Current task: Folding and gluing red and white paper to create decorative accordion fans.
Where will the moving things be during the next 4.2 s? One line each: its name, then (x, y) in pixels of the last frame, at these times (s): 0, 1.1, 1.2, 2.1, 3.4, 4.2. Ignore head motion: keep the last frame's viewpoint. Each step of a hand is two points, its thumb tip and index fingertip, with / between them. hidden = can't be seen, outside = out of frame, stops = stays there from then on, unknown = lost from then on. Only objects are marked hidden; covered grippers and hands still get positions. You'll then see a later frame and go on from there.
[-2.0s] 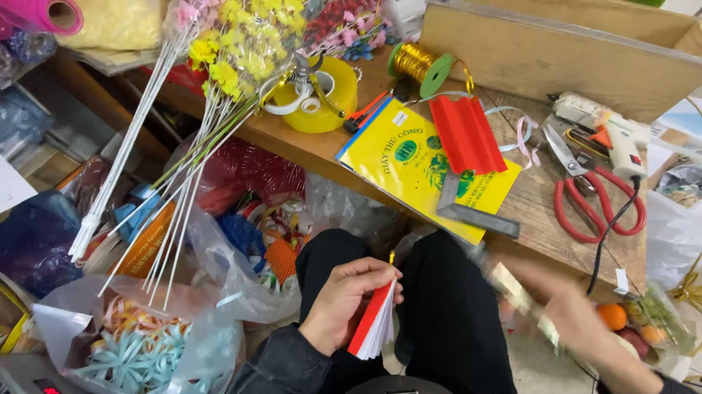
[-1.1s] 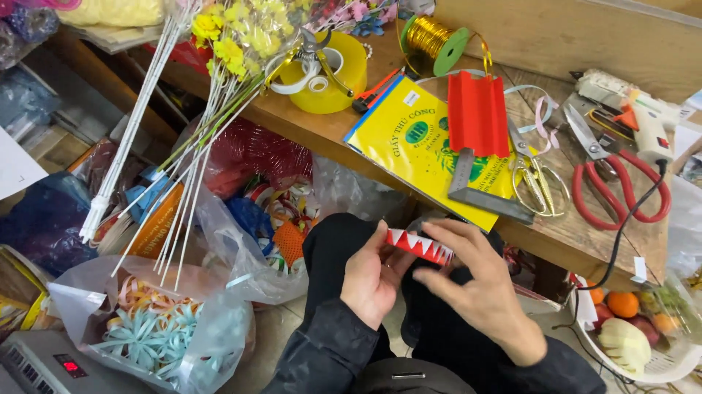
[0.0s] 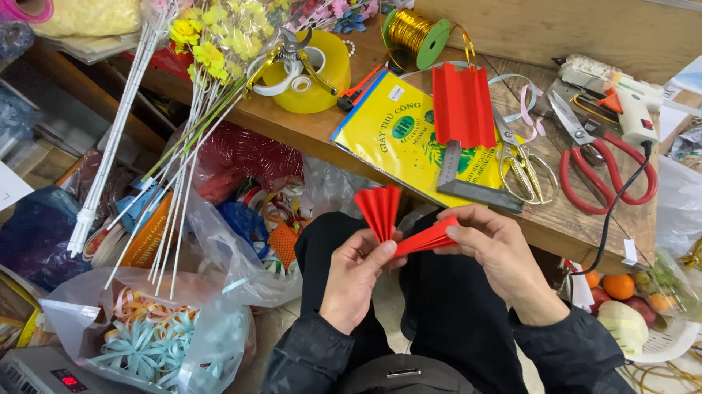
red and white pleated paper fan: (397, 228) (435, 204) (430, 190) (471, 177) (480, 187) (486, 193)
white hot glue gun: (625, 96) (655, 80) (645, 81) (609, 252) (615, 256) (625, 255)
left hand: (391, 248)/(392, 239) (438, 222)/(430, 217) (431, 206)/(422, 206) (463, 197)/(455, 184) (473, 208)/(465, 182) (473, 207)/(470, 183)
right hand: (449, 228)/(439, 222) (613, 108)/(631, 113) (634, 111)/(632, 102) (553, 302)/(556, 291) (551, 301)/(554, 268) (561, 300)/(560, 274)

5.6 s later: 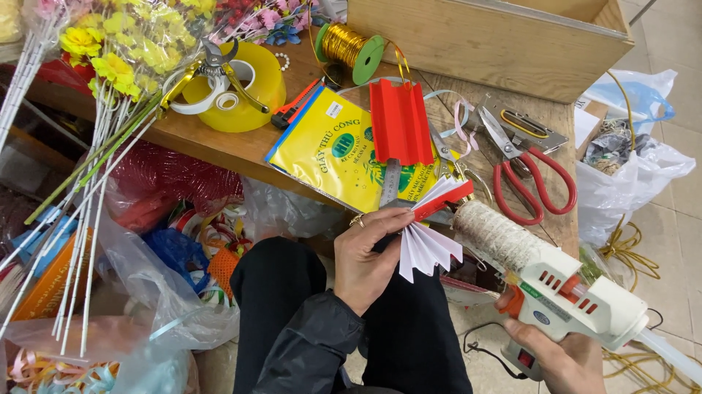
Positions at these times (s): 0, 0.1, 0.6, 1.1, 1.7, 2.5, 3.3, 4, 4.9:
red and white pleated paper fan: (430, 228) (430, 228) (431, 228) (434, 227) (435, 230) (437, 231) (439, 231) (439, 230) (390, 201)
white hot glue gun: (557, 287) (561, 287) (576, 287) (556, 307) (567, 303) (578, 296) (587, 294) (591, 290) (632, 158)
left hand: (410, 235)/(412, 215) (411, 235)/(412, 216) (409, 233)/(412, 216) (412, 235)/(413, 216) (415, 236)/(418, 219) (417, 240)/(418, 218) (420, 241)/(421, 219) (420, 241)/(421, 220) (396, 222)/(390, 204)
right hand: (508, 320)/(510, 299) (508, 318)/(516, 286) (520, 322)/(526, 280) (499, 337)/(499, 300) (508, 330)/(514, 300) (518, 326)/(525, 307) (527, 323)/(529, 311) (531, 317)/(531, 314) (649, 162)/(616, 170)

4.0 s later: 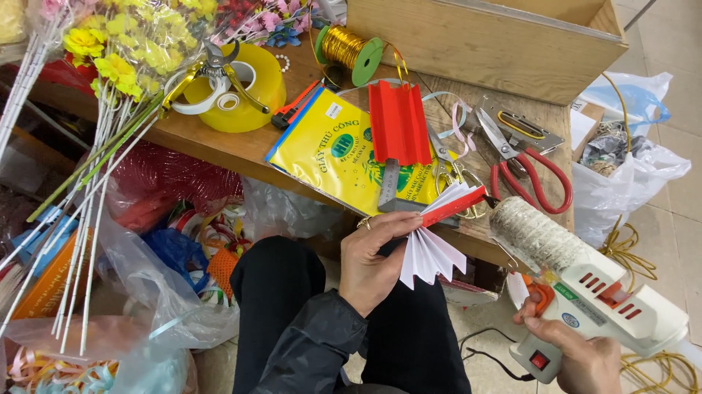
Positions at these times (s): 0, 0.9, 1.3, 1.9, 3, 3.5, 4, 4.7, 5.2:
red and white pleated paper fan: (438, 230) (389, 202) (383, 201) (381, 195) (421, 208) (476, 234) (497, 235) (512, 251) (514, 272)
white hot glue gun: (587, 289) (625, 160) (571, 141) stops
left hand: (419, 240)/(420, 220) (395, 222)/(390, 205) (387, 220)/(376, 198) (387, 219)/(377, 198) (402, 230)/(407, 208) (436, 281)/(452, 256) (456, 282)/(453, 267) (455, 286)/(449, 290) (468, 304)/(460, 305)
right hand: (529, 317)/(528, 314) (645, 164)/(612, 172) (582, 126)/(569, 141) (578, 168)/(589, 153) (457, 249)/(453, 229) (446, 284)/(431, 237) (457, 274)/(441, 241) (458, 277)/(455, 269) (535, 268)/(521, 257)

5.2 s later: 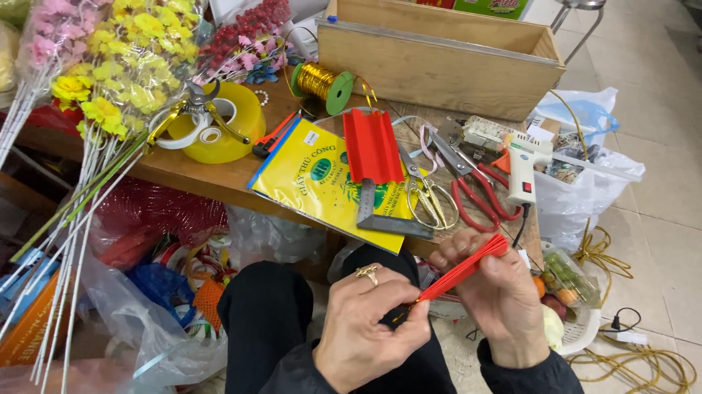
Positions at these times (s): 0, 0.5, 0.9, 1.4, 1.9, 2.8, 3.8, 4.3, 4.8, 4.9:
red and white pleated paper fan: (465, 268) (449, 275) (440, 279) (427, 298) (420, 286) (375, 261) (398, 263) (394, 263) (382, 245) (381, 245)
left hand: (427, 300)/(420, 302) (429, 290)/(431, 284) (439, 289)/(438, 288) (423, 294)/(436, 303) (433, 306)/(430, 286) (377, 280)/(383, 276) (370, 286)/(373, 273) (374, 284)/(376, 279) (368, 281)/(367, 259) (362, 279)/(365, 256)
right hand: (484, 263)/(473, 255) (457, 284)/(448, 270) (439, 287)/(442, 272) (436, 306)/(431, 281) (441, 274)/(440, 270) (493, 253)/(478, 258) (423, 225)/(422, 231) (409, 221)/(410, 229) (419, 227)/(397, 220) (408, 243)/(397, 223)

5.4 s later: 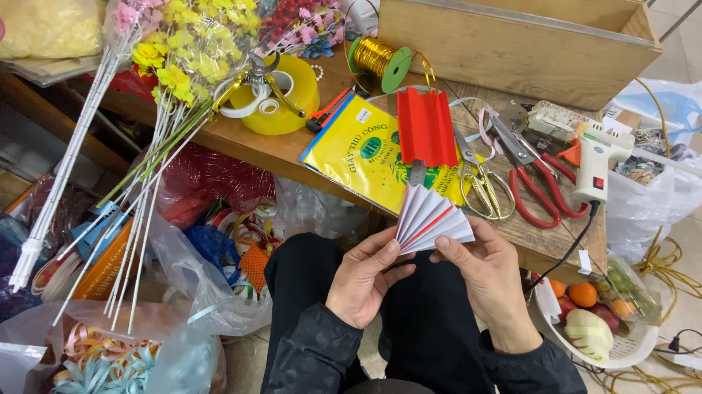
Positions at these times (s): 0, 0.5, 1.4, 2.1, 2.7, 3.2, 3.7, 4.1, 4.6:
red and white pleated paper fan: (430, 222) (417, 219) (421, 251) (429, 257) (419, 267) (425, 253) (419, 255) (420, 258) (423, 291)
left hand: (394, 246)/(401, 227) (382, 241)/(389, 225) (380, 245)/(393, 230) (394, 247)/(401, 234) (403, 250)/(405, 241) (404, 264)/(410, 250) (405, 258)/(404, 237) (396, 246)/(407, 239) (394, 257)/(394, 229)
right hand: (441, 241)/(444, 218) (437, 248)/(452, 217) (458, 257)/(453, 238) (461, 261)/(460, 248) (420, 257)/(429, 255) (423, 255)/(434, 255) (416, 260)/(423, 258) (420, 258)/(422, 256) (424, 271)/(419, 270)

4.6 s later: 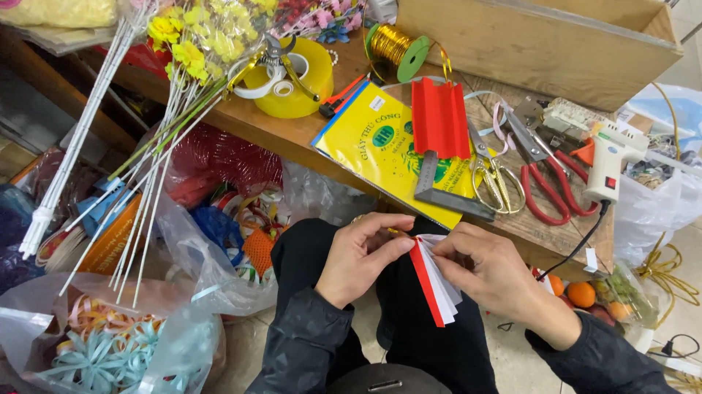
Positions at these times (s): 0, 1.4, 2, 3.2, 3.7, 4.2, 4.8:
red and white pleated paper fan: (437, 279) (450, 315) (427, 204) (414, 199) (410, 198) (412, 213) (415, 216)
left hand: (410, 244)/(411, 216) (417, 260)/(416, 266) (405, 226)/(405, 219) (403, 222)/(399, 215) (379, 211)/(381, 207) (383, 221)/(369, 200) (365, 226)/(360, 200)
right hand: (437, 260)/(433, 259) (442, 288)/(437, 294) (471, 242)/(465, 214) (458, 210)/(457, 196) (458, 215)/(457, 209) (456, 219)/(458, 206) (460, 221)/(465, 206)

